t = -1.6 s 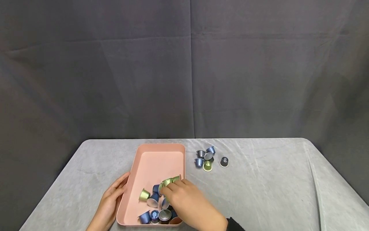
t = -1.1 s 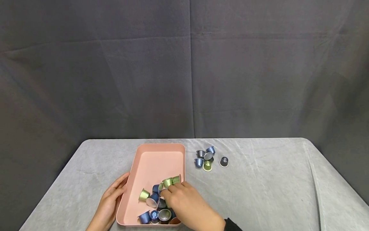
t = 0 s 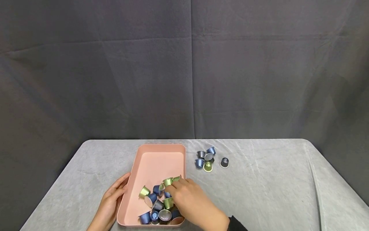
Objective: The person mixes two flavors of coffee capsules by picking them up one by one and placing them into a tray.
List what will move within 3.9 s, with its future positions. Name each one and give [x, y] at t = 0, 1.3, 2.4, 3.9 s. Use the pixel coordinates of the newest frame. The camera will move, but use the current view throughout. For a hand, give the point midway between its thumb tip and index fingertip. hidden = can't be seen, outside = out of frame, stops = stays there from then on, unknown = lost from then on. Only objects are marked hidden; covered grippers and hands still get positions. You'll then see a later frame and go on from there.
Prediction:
right hand: [172, 189] [203, 162] [219, 156] unknown

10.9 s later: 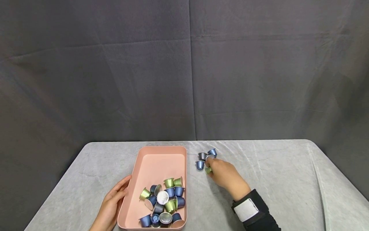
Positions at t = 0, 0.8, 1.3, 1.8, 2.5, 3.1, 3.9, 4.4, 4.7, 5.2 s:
green coffee capsule: [209, 170] [209, 170] [209, 172] [208, 170] [199, 171] [187, 180] [168, 198] [164, 201] stops
right hand: [208, 168] [208, 167] [210, 168] [209, 167] [200, 168] [187, 175] [170, 194] [167, 192] stops

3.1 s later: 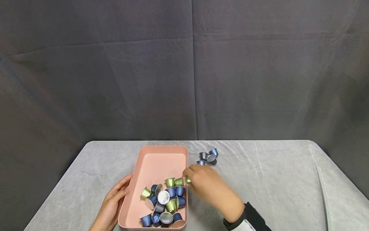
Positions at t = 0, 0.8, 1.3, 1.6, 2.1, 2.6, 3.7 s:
green coffee capsule: [188, 180] [169, 197] [164, 201] [165, 201] stops
right hand: [188, 175] [170, 193] [168, 192] [170, 193] [168, 192] [170, 186] [191, 165]

